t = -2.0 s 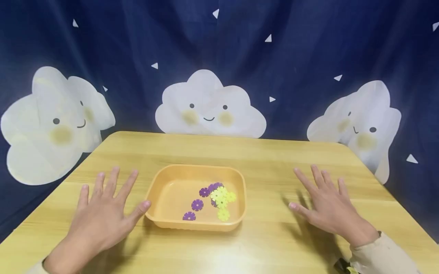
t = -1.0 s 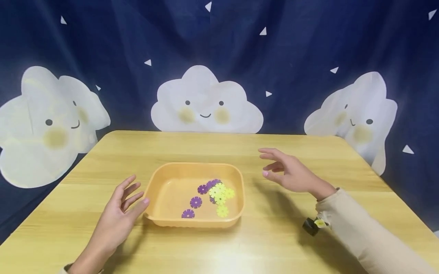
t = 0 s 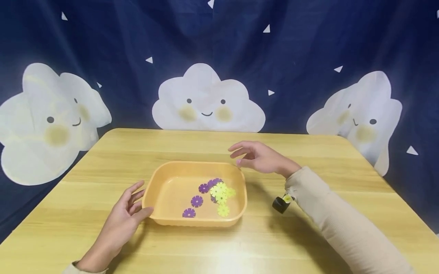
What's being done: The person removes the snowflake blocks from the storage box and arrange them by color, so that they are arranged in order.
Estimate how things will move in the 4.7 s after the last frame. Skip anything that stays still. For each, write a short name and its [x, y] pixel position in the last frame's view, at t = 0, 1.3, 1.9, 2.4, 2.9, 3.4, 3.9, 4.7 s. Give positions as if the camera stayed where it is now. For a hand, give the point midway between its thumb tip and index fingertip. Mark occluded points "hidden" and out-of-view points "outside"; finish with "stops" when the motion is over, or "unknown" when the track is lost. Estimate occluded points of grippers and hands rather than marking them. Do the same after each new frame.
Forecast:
yellow snowflake block: hidden hidden hidden hidden hidden [207, 188] [202, 188] [197, 190]
right hand: [231, 158] [215, 170] [209, 175] [204, 179] [194, 184] [194, 180] [193, 180] [195, 188]

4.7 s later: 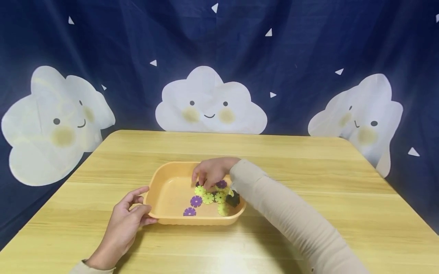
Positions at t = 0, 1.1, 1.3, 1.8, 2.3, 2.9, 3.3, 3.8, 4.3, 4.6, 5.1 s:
yellow snowflake block: [200, 190] [201, 189] [200, 185] [201, 176] [208, 169] [220, 162] [229, 160] [244, 159] [254, 162] [257, 165] [259, 169]
right hand: [199, 188] [202, 191] [199, 189] [197, 178] [205, 170] [218, 166] [227, 164] [242, 163] [251, 166] [254, 168] [257, 171]

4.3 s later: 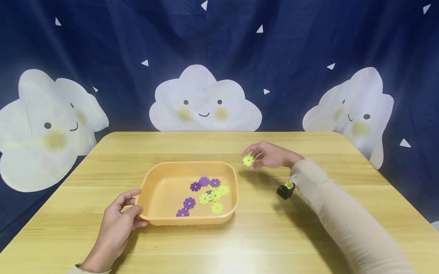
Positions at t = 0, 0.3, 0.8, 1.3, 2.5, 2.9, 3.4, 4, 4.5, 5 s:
yellow snowflake block: [248, 160] [252, 162] [254, 166] [257, 170] [260, 174] stops
right hand: [246, 164] [249, 165] [252, 169] [255, 173] [259, 177] [259, 178] [259, 178] [254, 170] [244, 166] [235, 163]

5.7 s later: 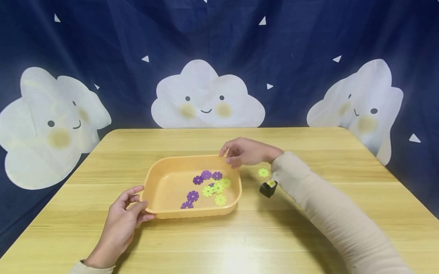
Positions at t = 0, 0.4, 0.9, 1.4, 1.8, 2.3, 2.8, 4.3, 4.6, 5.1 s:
yellow snowflake block: [208, 192] [208, 192] [208, 192] [207, 192] [204, 191] [203, 188] [203, 188] [198, 176] [202, 170] [211, 167]
right hand: [222, 161] [212, 167] [203, 173] [196, 180] [192, 184] [200, 182] [203, 187] [201, 175] [199, 170] [208, 168]

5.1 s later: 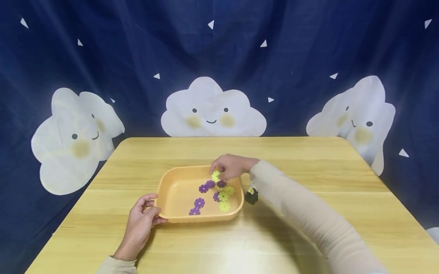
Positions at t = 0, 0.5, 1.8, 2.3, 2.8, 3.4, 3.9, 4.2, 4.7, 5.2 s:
yellow snowflake block: [216, 176] [223, 172] [260, 171] [269, 175] [273, 175] [274, 176] stops
right hand: [213, 177] [221, 173] [258, 172] [268, 174] [272, 176] stops

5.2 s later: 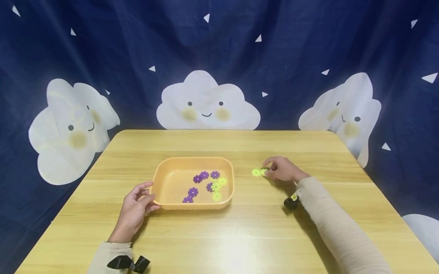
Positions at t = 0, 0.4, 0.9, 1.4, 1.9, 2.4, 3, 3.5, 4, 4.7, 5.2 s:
yellow snowflake block: [216, 186] [216, 186] [216, 186] [216, 186] [216, 186] [216, 186] [216, 186] [200, 184] stops
right hand: [263, 171] [260, 167] [253, 164] [243, 160] [235, 154] [224, 153] [206, 160] [193, 164] [197, 176] [198, 185] [201, 184]

